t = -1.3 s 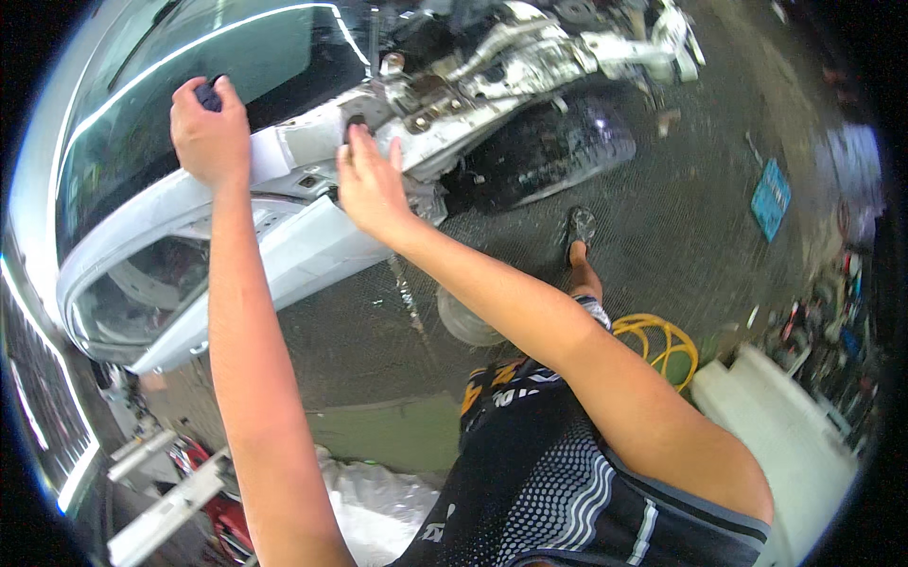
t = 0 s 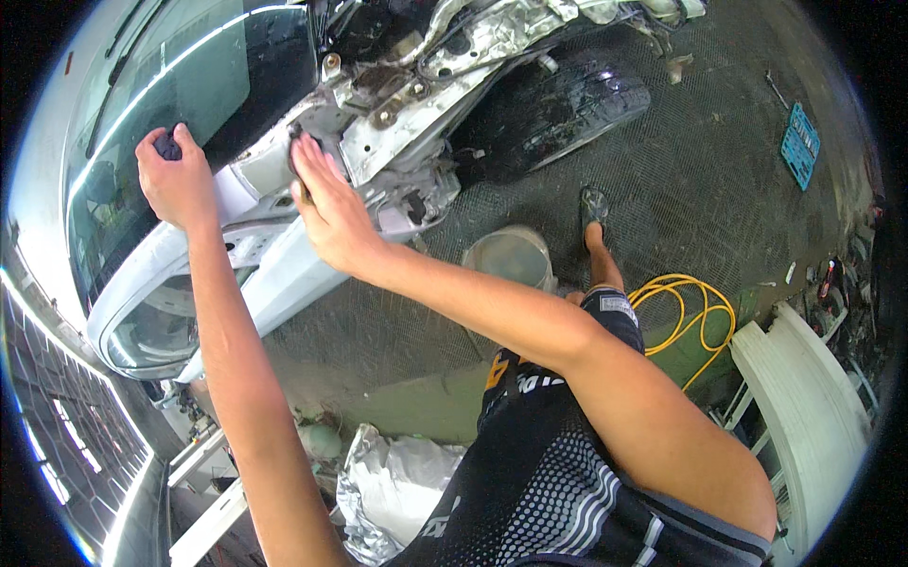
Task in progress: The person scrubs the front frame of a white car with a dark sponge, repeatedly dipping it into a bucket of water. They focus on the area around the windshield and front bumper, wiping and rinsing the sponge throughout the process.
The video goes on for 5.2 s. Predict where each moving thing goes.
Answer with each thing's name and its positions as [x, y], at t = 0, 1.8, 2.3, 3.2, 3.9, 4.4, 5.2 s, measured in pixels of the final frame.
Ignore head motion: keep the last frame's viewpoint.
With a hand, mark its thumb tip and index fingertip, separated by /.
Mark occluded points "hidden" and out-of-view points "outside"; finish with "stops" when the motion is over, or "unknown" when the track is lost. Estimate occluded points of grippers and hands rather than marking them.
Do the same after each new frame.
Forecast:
dark blue sponge cloth: [167, 146] [180, 140] [181, 133] [185, 146] [178, 160] [182, 154] [169, 172]
sanding block wrapped in black sandpaper: [304, 150] [440, 219] [424, 189] [374, 204] [348, 236] [395, 226] [492, 219]
left hand: [178, 124]/[158, 134] [187, 125]/[168, 131] [186, 120]/[166, 125] [187, 131]/[170, 135] [185, 139]/[168, 146] [192, 131]/[164, 143] [161, 148]/[152, 150]
right hand: [301, 186]/[299, 140] [441, 207]/[435, 194] [419, 204]/[395, 140] [369, 227]/[351, 146] [324, 230]/[342, 148] [375, 224]/[367, 170] [489, 216]/[486, 192]

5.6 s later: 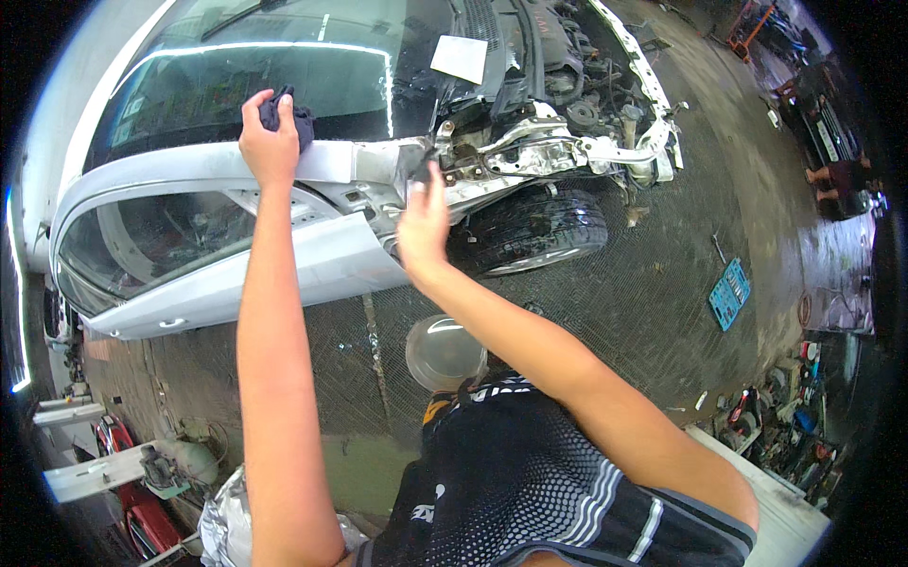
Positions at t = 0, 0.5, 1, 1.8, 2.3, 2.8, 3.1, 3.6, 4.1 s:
dark blue sponge cloth: [284, 119] [297, 118] [296, 119] [294, 119] [295, 120] [292, 118] [306, 235] [463, 358] [478, 366]
sanding block wrapped in black sandpaper: [423, 170] [429, 151] [409, 154] [416, 171] [441, 179] [458, 244] [492, 300] [512, 319] [520, 314]
left hand: [282, 97]/[266, 94] [298, 98]/[282, 93] [300, 100]/[284, 96] [296, 101]/[279, 97] [295, 104]/[278, 100] [296, 95]/[280, 92] [265, 222]/[265, 211] [461, 345]/[455, 348] [468, 355]/[467, 355]
right hand: [419, 186]/[430, 166] [409, 147]/[429, 141] [385, 149]/[405, 142] [421, 173]/[421, 166] [442, 192]/[442, 177] [455, 241]/[460, 236] [492, 292]/[490, 293] [508, 316]/[513, 311] [518, 315]/[517, 309]

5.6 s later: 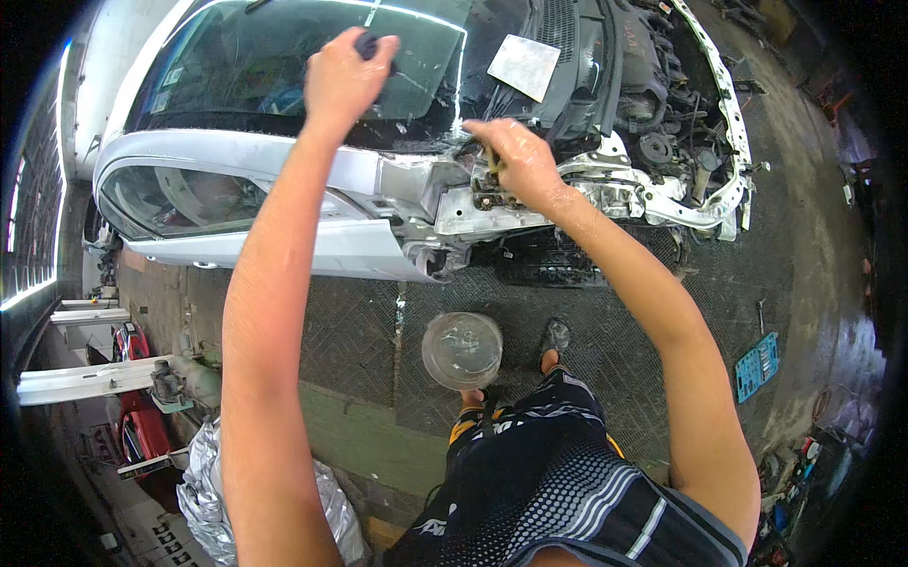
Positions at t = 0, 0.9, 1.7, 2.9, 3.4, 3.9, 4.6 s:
dark blue sponge cloth: [367, 47] [288, 97] [291, 93] [288, 97] stops
sanding block wrapped in black sandpaper: [491, 156] [490, 171] [433, 176] [447, 159] [461, 179] [404, 173] [430, 178]
left hand: [390, 43]/[366, 50] [306, 78]/[287, 80] stops
right hand: [497, 159]/[468, 126] [461, 183]/[484, 164] [439, 184]/[418, 157] [443, 166]/[432, 154] [447, 181]/[439, 163] [416, 171]/[401, 159] [439, 173]/[428, 168]

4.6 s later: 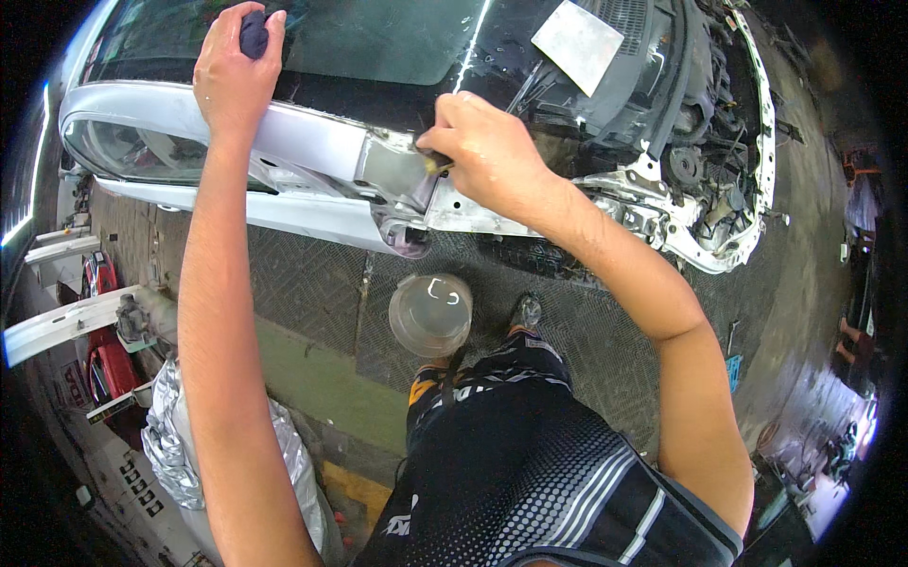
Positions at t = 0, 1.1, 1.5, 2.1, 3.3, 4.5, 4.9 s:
dark blue sponge cloth: [254, 34] [254, 32] [257, 29] [283, 20] [270, 34] [351, 392] [350, 403]
sanding block wrapped in black sandpaper: [434, 159] [456, 122] [432, 172] [462, 149] [524, 245] [572, 417] [574, 392]
left hand: [285, 10]/[258, 6] [287, 9]/[260, 4] [287, 8]/[261, 4] [301, 2]/outside [287, 5]/[266, 1] [366, 391]/[357, 383] [355, 395]/[350, 388]
right hand: [446, 154]/[433, 146] [451, 135]/[448, 124] [398, 182]/[416, 160] [461, 148]/[448, 134] [505, 244]/[500, 228] [582, 410]/[580, 412] [579, 392]/[583, 384]

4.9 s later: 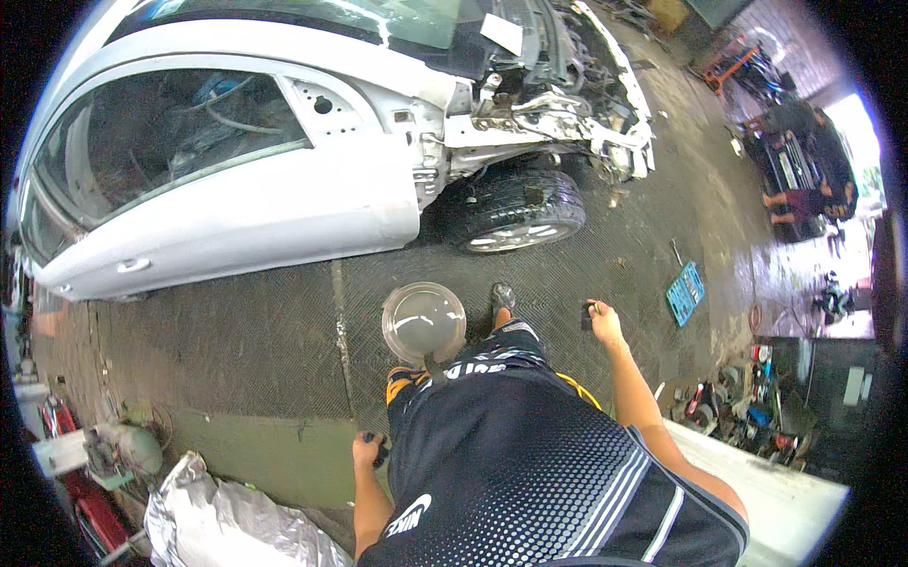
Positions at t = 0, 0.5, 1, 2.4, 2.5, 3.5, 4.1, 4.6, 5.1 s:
dark blue sponge cloth: [377, 449] [336, 399] [374, 419] [455, 345] [451, 344] [462, 202] [523, 107] [535, 124] [543, 110]
sanding block wrapped in black sandpaper: [587, 315] [590, 435] [589, 397] [601, 419] [594, 422] hidden hidden [491, 138] [490, 141]
left hand: [381, 437]/[371, 435] [342, 388]/[330, 381] [382, 406]/[367, 398] [462, 350]/[464, 344] [461, 346]/[463, 341] [486, 205]/[476, 196] [535, 134]/[521, 109] [542, 132]/[533, 115] [548, 122]/[548, 114]
right hand: [592, 310]/[591, 305] [586, 426]/[585, 424] [589, 389]/[587, 389] [601, 415]/[599, 409] [597, 419]/[596, 414] [498, 213]/[514, 213] [486, 137]/[521, 143] [470, 136]/[503, 141] [493, 138]/[531, 136]

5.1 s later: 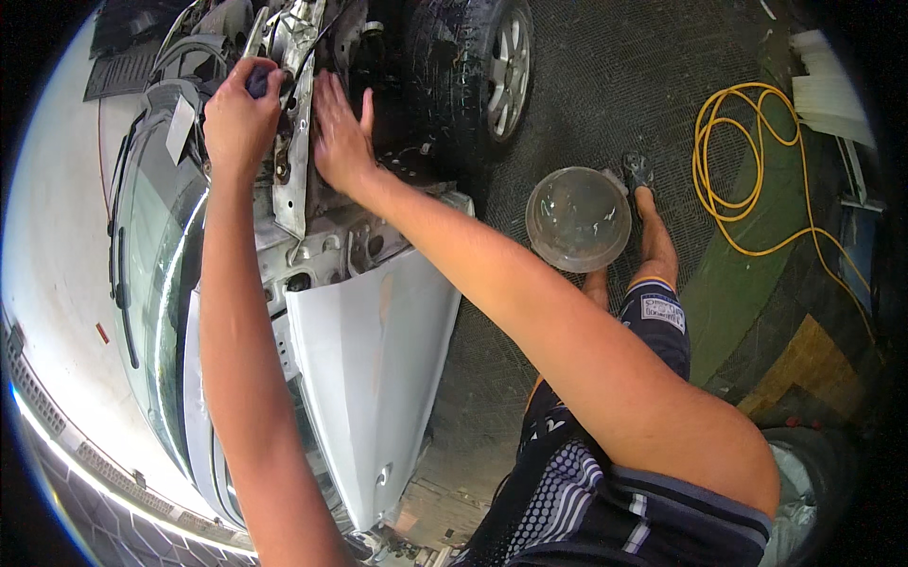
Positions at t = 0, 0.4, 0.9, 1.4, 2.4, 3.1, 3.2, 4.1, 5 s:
dark blue sponge cloth: [260, 81] [279, 121] [274, 115] [240, 139] [461, 357] [621, 312] [628, 309] [571, 257] [369, 250]
sanding block wrapped in black sandpaper: [318, 144] [318, 150] [318, 159] [317, 139] [388, 83] [595, 40] [597, 47] [585, 117] [369, 155]
translucent plastic bucket: [577, 218] [577, 218] [577, 218] [577, 218] [577, 218] [577, 218] [577, 218] [575, 293] [546, 306]
left hand: [279, 71]/[271, 68] [305, 103]/[277, 119] [283, 105]/[262, 117] [266, 128]/[241, 121] [480, 352]/[441, 346] [637, 314]/[605, 313] [642, 304]/[611, 307] [577, 251]/[562, 257] [382, 247]/[362, 246]
right hand: [317, 136]/[316, 80] [314, 187]/[311, 142] [319, 150]/[309, 133] [323, 138]/[310, 127] [404, 60]/[385, 70] [596, 22]/[587, 30] [597, 29]/[589, 36] [582, 103]/[578, 110] [369, 143]/[363, 145]

